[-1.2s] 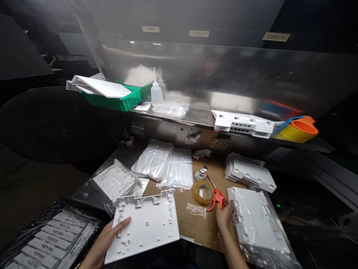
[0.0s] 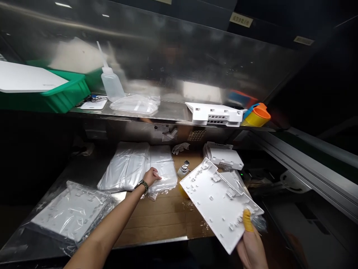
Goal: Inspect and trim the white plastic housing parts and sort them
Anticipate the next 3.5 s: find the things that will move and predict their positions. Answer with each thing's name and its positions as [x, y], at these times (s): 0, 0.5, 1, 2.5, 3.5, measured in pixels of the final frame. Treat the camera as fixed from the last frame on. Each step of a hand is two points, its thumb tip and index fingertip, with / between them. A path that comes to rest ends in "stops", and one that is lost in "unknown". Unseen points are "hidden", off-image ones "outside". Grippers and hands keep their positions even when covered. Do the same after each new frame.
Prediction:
white plastic housing: [220, 203] [173, 185] [174, 186] [183, 183] [169, 187]
clear plastic bag: [163, 172] [160, 173] [158, 171] hidden [154, 178]
left hand: [161, 173]/[160, 172] [163, 174]/[162, 170] [158, 168]/[159, 160] unknown
right hand: [241, 210]/[234, 203] [180, 189]/[179, 186] [181, 192]/[181, 188] [188, 196]/[187, 196] [173, 206]/[172, 198]

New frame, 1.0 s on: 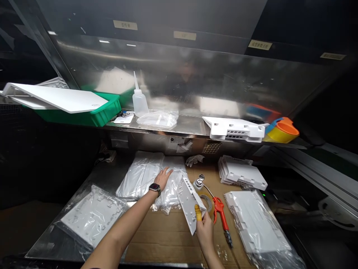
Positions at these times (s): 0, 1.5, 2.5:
white plastic housing: [190, 202] [200, 200] [184, 202]
clear plastic bag: [172, 183] hidden [169, 190]
right hand: [198, 210]/[197, 205] [206, 216]/[204, 215] [189, 224]/[187, 215]

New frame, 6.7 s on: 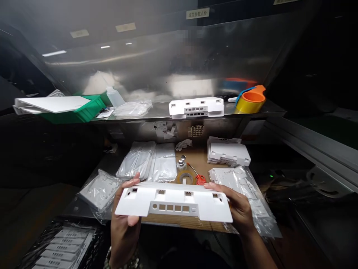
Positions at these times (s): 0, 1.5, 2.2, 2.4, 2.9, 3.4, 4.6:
white plastic housing: [175, 202] [131, 198] [118, 192] [110, 192] [103, 194] [128, 198] [151, 181]
small white wipe: hidden [182, 179] [129, 189] [114, 197] [166, 185] [174, 182] [190, 173]
right hand: [218, 198]/[212, 187] [180, 179]/[182, 177] [134, 193]/[128, 188] [118, 203]/[111, 198] [164, 185]/[167, 180] [171, 184]/[175, 179] [190, 171]/[188, 174]

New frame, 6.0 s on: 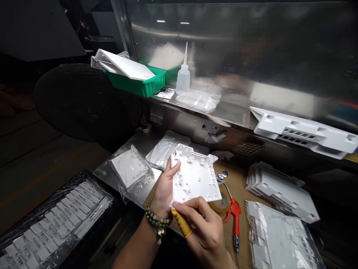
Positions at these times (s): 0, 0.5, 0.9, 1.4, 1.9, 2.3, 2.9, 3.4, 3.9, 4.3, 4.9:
white plastic housing: [198, 180] [195, 180] [183, 176] [177, 181] [178, 199] [179, 195] [189, 204] [184, 201] [182, 216] [229, 223] [243, 222]
small white wipe: [173, 205] [183, 211] [250, 203] [228, 201] [233, 176] [225, 178] [198, 180] hidden hidden hidden hidden
right hand: [183, 214]/[175, 204] [192, 222]/[184, 212] [252, 215]/[249, 205] [236, 209]/[229, 202] [239, 183]/[232, 177] [232, 185]/[227, 179] [206, 188]/[203, 179] [224, 201]/[223, 195] [222, 209]/[209, 213] [263, 242]/[250, 231] [271, 247]/[263, 237]

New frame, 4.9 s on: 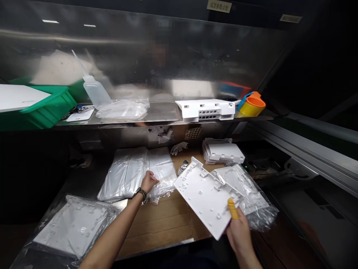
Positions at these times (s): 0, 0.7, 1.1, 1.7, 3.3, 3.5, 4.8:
white plastic housing: [208, 196] [178, 188] [182, 193] [182, 185] hidden hidden hidden
clear plastic bag: [162, 173] [156, 178] [160, 177] [158, 178] [106, 251] hidden hidden
left hand: [159, 178]/[157, 176] [158, 169]/[158, 167] [167, 180]/[166, 177] [164, 169]/[163, 164] [175, 256]/[174, 222] [111, 251]/[126, 237] unknown
right hand: [227, 201]/[223, 196] [187, 197]/[187, 191] [191, 204]/[191, 192] [190, 197]/[192, 188] unknown

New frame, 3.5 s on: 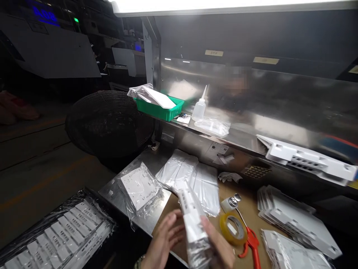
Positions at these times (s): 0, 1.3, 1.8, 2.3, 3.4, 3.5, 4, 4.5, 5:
white plastic housing: hidden hidden hidden outside [253, 245] [255, 247] [262, 252] [248, 246] [246, 243]

